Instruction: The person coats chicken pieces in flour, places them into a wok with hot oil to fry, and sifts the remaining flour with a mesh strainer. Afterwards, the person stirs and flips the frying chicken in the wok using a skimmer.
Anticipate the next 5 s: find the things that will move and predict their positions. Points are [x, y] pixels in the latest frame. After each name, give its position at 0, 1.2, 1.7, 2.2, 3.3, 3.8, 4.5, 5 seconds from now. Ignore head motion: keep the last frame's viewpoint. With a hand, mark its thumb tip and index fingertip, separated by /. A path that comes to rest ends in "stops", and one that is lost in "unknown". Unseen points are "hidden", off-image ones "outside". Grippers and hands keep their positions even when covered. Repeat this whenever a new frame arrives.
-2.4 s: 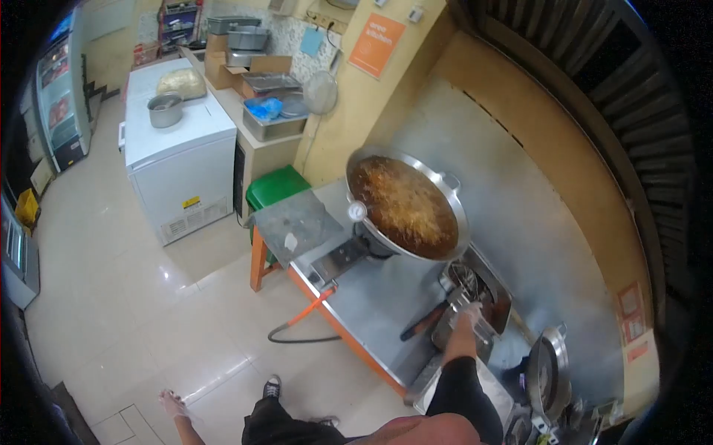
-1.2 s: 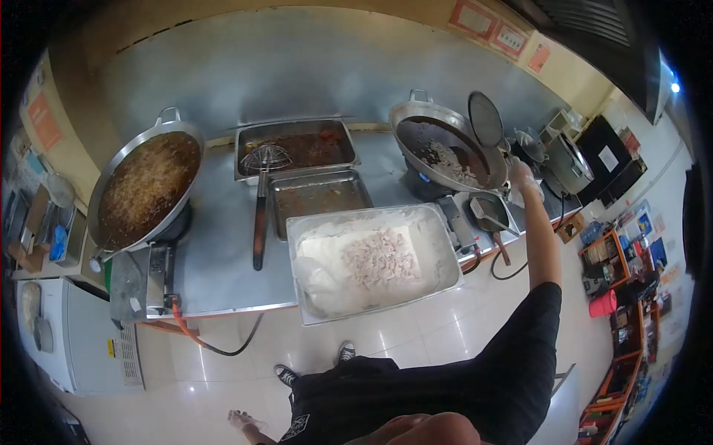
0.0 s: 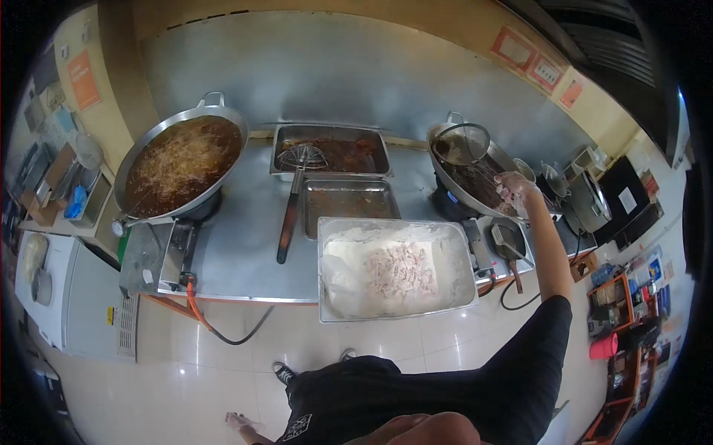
round mesh strainer with wire handle: [463, 146] [464, 128] [317, 146] [312, 155] stops
left hand: [231, 412]/[231, 411] [199, 416]/[198, 414] outside outside unknown
right hand: [500, 179]/[497, 180] [470, 176]/[470, 178] [333, 175]/[336, 168] [162, 299]/[166, 287] unknown

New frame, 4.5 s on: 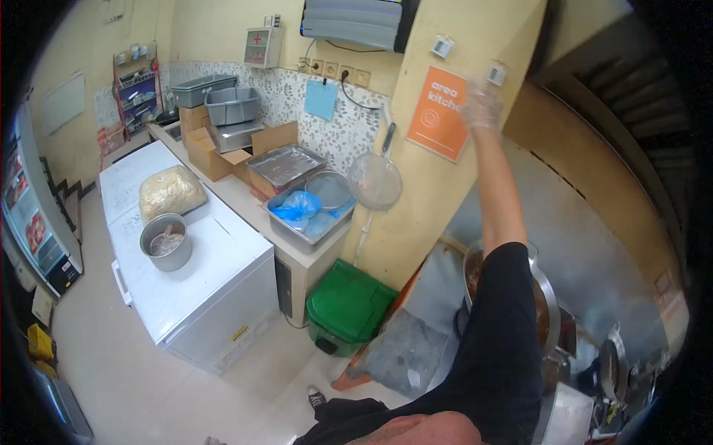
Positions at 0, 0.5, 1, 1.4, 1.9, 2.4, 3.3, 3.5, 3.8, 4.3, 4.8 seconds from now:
handful of floured chicken pieces: hidden hidden hidden hidden [577, 410] [582, 415] [576, 423] [589, 420] [621, 399] [629, 370] [617, 373]
left hand: [212, 434]/[208, 433] [391, 439]/[386, 417] outside [561, 431]/[566, 423] [577, 413]/[577, 407] [584, 419]/[582, 412] [575, 422]/[573, 415] [561, 421]/[558, 415] [555, 425]/[554, 421] [551, 424]/[549, 420] [562, 426]/[560, 422]
right hand: [471, 93]/[473, 80] outside/[517, 406] outside/[587, 444] [572, 425]/[574, 419] [585, 413]/[584, 410] [582, 421]/[582, 412] [577, 426]/[576, 421] [591, 423]/[590, 418] [622, 402]/[622, 396] [633, 367]/[632, 361] [629, 368]/[629, 364]

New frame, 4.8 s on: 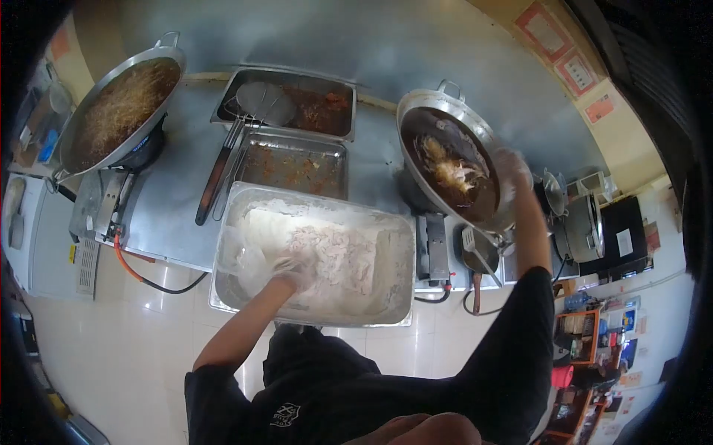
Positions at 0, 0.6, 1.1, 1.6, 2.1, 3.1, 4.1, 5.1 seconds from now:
handful of floured chicken pieces: hidden hidden hidden hidden [329, 250] [409, 229] [448, 187] [448, 187]
left hand: [313, 272]/[312, 262] [304, 250]/[303, 239] [312, 262]/[312, 257] [317, 246]/[318, 242] [325, 251]/[326, 247] [299, 248]/[302, 243] [299, 262]/[298, 252] [326, 281]/[327, 275]
right hand: [501, 162]/[499, 154] [350, 249]/[350, 240] [375, 260]/[374, 254] [360, 249]/[362, 240] [339, 254]/[340, 240] [413, 236]/[415, 220] [505, 175]/[503, 162] [357, 284]/[356, 277]

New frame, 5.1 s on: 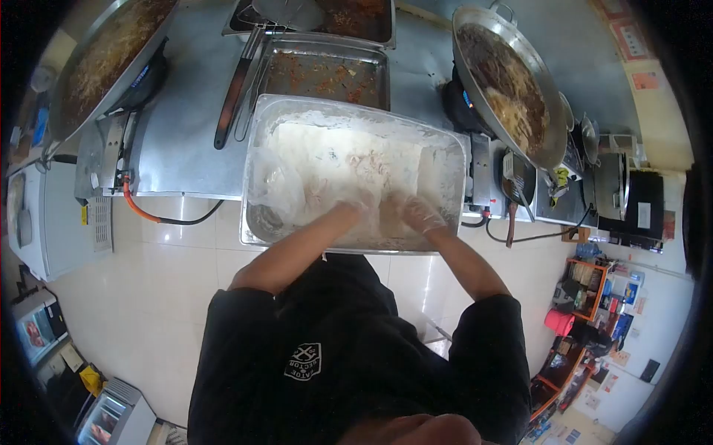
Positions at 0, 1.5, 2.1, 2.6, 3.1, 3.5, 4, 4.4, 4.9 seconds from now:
handful of floured chicken pieces: [378, 208] [370, 167] [399, 190] [534, 133] [489, 86] [515, 110] hidden hidden hidden
left hand: [368, 201]/[368, 194] [370, 173]/[372, 160] [357, 175]/[362, 166] [332, 196]/[332, 183] [328, 185]/[328, 174] [331, 187]/[329, 182] [337, 200]/[336, 191] [332, 187]/[329, 179] [332, 195]/[330, 193]
right hand: [402, 206]/[401, 197] [375, 178]/[377, 157] [394, 202]/[398, 181] [539, 141]/[536, 116] [492, 95]/[491, 83] [572, 137]/[572, 133] [371, 205]/[370, 202] [358, 166]/[359, 164] [332, 150]/[332, 138]

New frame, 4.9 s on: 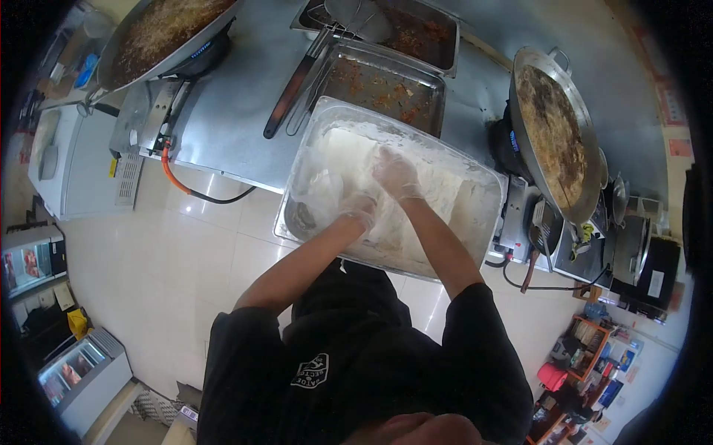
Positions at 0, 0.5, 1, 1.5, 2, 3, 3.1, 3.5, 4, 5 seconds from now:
small bunch of floured chicken scraps: hidden [409, 164] [388, 168] [404, 212] [522, 233] hidden hidden hidden hidden hidden
left hand: [370, 208]/[368, 205] [366, 210]/[366, 211] [374, 209]/[369, 210] [395, 219]/[401, 210] [392, 204]/[392, 200] [380, 216]/[385, 217] [380, 216]/[383, 217] [398, 218]/[402, 194] [416, 228]/[418, 220] [410, 198]/[409, 195]
right hand: [380, 165]/[382, 153] [399, 165]/[404, 160] [390, 169]/[386, 161] [402, 222]/[408, 215] [517, 240]/[525, 228] [646, 262]/[646, 254] [612, 284]/[609, 273] [467, 318]/[468, 311] [492, 280]/[490, 274] [425, 201]/[433, 189]

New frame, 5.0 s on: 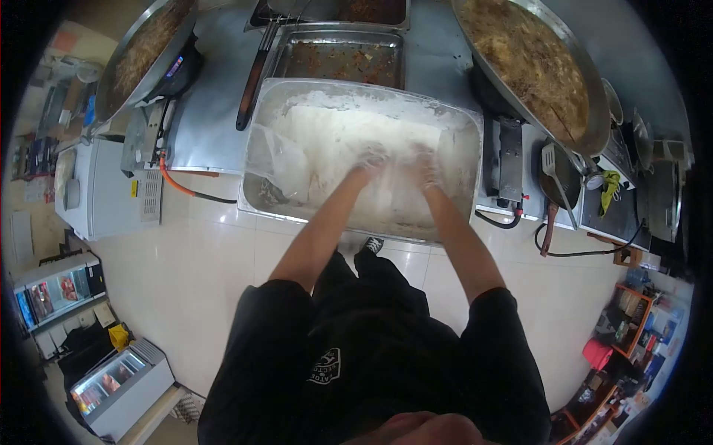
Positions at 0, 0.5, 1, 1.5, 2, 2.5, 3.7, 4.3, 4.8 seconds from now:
left hand: [384, 159]/[384, 157] [370, 159]/[365, 145] [390, 131]/[396, 132] [380, 121]/[377, 125] [388, 138]/[384, 137] [373, 190]/[374, 189] [350, 183]/[354, 174] stops
right hand: [402, 160]/[409, 146] [404, 150]/[406, 139] [393, 139]/[366, 133] [384, 173]/[386, 165] [449, 212]/[446, 206] [582, 239]/[585, 237] [499, 202]/[495, 202] [503, 202]/[499, 201] [505, 203]/[501, 201]

